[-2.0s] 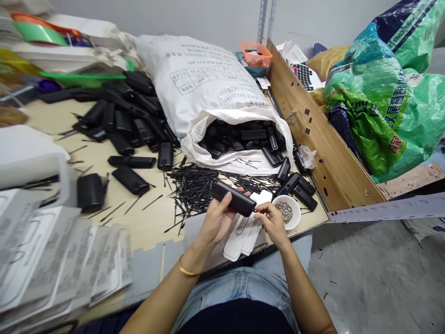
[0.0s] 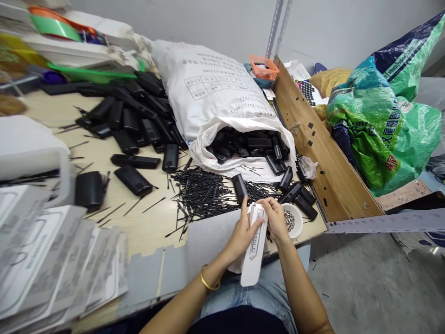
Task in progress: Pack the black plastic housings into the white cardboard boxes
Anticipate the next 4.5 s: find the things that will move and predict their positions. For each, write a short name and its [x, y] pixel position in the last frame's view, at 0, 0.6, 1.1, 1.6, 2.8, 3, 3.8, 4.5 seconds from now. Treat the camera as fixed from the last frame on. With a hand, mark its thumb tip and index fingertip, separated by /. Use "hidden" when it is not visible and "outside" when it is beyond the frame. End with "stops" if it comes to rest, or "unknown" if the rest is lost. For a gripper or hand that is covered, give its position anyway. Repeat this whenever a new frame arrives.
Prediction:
black plastic housing: [240, 189] [237, 185] [248, 208] hidden hidden hidden hidden hidden
white cardboard box: [254, 245] [228, 214] [238, 220] [243, 210] [246, 213] [244, 212] [240, 213] [239, 214]
left hand: [263, 217]/[245, 196] [237, 224]/[227, 206] [242, 223]/[240, 201] [248, 215]/[241, 193] [251, 217]/[247, 193] [248, 216]/[242, 192] [246, 215]/[237, 193] [247, 221]/[243, 204]
right hand: [263, 203]/[260, 207] [241, 197]/[243, 188] [254, 198]/[249, 194] [261, 197]/[258, 197] [256, 202]/[250, 204] [255, 209]/[247, 206] [249, 194]/[239, 193] [254, 195]/[253, 185]

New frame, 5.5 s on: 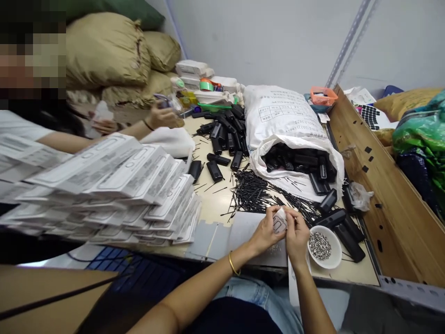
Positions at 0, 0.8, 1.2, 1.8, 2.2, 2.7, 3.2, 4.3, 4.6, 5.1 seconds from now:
white cardboard box: [293, 281] [293, 281] [293, 281] [302, 251] [272, 237] stops
black plastic housing: hidden hidden hidden hidden hidden hidden [284, 176] [272, 214] [271, 214] [268, 213]
right hand: [288, 218]/[284, 211] [305, 221]/[302, 217] [332, 243]/[327, 243] [311, 236]/[307, 237] [305, 224]/[301, 224] [317, 242]/[312, 243] [314, 230]/[313, 228] [292, 225]/[289, 226] [289, 226]/[286, 227] [284, 233]/[282, 230]

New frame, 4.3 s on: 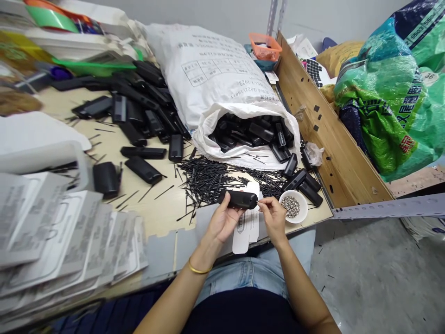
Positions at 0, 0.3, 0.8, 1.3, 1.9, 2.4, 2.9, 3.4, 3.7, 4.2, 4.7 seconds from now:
white cardboard box: [246, 223] [246, 223] [246, 223] [246, 223] [253, 217] [252, 217] [252, 229] [253, 211] [216, 193] [218, 195] [227, 194]
black plastic housing: [238, 199] [237, 200] [233, 200] [215, 212] [234, 181] [232, 174] [232, 174] [232, 174] [229, 172] [228, 180] [226, 191]
thin black plastic stick: hidden hidden hidden hidden hidden hidden hidden hidden hidden [252, 173] [262, 174]
left hand: [229, 194]/[236, 187] [230, 194]/[237, 189] [230, 195]/[233, 193] [223, 213]/[221, 204] [243, 187]/[227, 170] [259, 201]/[255, 185] [258, 202]/[241, 184] [250, 218]/[245, 195] [228, 204]/[212, 187] [228, 206]/[220, 185] [234, 202]/[224, 182]
right hand: [261, 203]/[259, 204] [259, 205]/[256, 207] [256, 212]/[253, 210] [270, 203]/[268, 201] [265, 194]/[267, 193] [269, 185]/[268, 185] [259, 186]/[257, 189] [262, 186]/[259, 188] [237, 180]/[237, 173] [247, 180]/[249, 181] [261, 172]/[262, 168]

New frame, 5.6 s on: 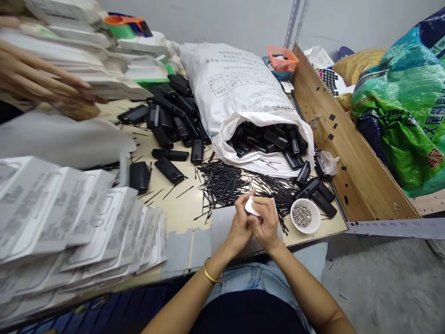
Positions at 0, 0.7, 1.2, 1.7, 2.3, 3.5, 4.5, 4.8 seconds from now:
white cardboard box: [252, 207] [257, 213] [83, 176] outside hidden hidden hidden hidden
stack of flat white box blanks: hidden [164, 183] [164, 183] [164, 183] [187, 170] hidden [194, 182] [193, 188]
left hand: [261, 218]/[250, 197] [262, 218]/[255, 200] [126, 188]/[48, 156] outside [187, 178]/[179, 148] unknown
right hand: [255, 211]/[253, 209] [260, 209]/[258, 201] [266, 200]/[263, 196] [269, 203]/[266, 200] [267, 205]/[264, 204] [243, 202]/[242, 198] [202, 177]/[205, 175] unknown

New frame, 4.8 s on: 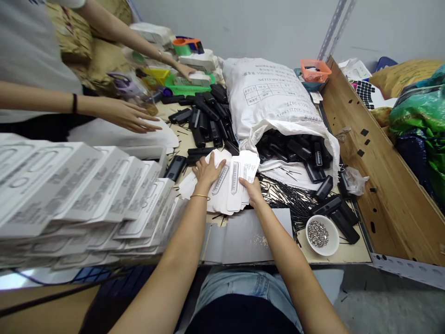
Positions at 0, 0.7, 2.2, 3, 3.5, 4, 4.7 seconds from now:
small bundle of flat white box blanks: hidden [276, 227] [292, 240] [288, 239] [288, 244] stops
white cardboard box: hidden [275, 216] [288, 232] [286, 233] stops
black plastic housing: hidden hidden hidden [305, 192] [305, 192] [295, 175] [286, 168]
black plastic housing: hidden hidden hidden [319, 188] [308, 189] [315, 193] [315, 193]
left hand: [224, 161]/[212, 153] [230, 163]/[215, 152] [289, 232]/[275, 205] [287, 231]/[275, 206] [277, 203]/[274, 190] [305, 185]/[293, 167] [290, 158]/[286, 159]

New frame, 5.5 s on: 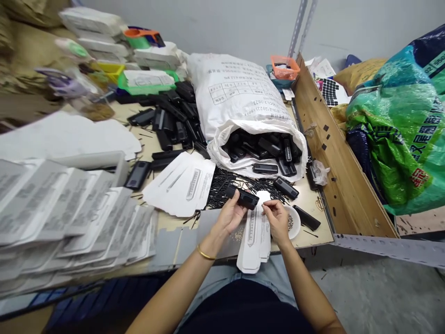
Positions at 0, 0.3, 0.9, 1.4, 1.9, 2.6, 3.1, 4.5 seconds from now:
white cardboard box: [253, 233] [253, 233] [253, 233] [251, 225] [248, 236] [241, 241] [218, 199] [233, 204]
black plastic housing: [243, 197] [239, 203] [234, 217] [243, 198] [232, 196] [232, 196] hidden [232, 199]
left hand: [240, 190]/[244, 188] [237, 195]/[241, 194] [234, 217]/[232, 207] [248, 205]/[244, 189] [253, 213]/[252, 196] [250, 211]/[233, 192] [227, 213]/[216, 195] [237, 210]/[229, 192]
right hand: [265, 207]/[264, 205] [258, 211]/[255, 212] [275, 213]/[272, 211] [264, 200]/[267, 200] [262, 199]/[258, 202] [253, 202]/[250, 204] [236, 198]/[230, 195] [239, 194]/[240, 186]

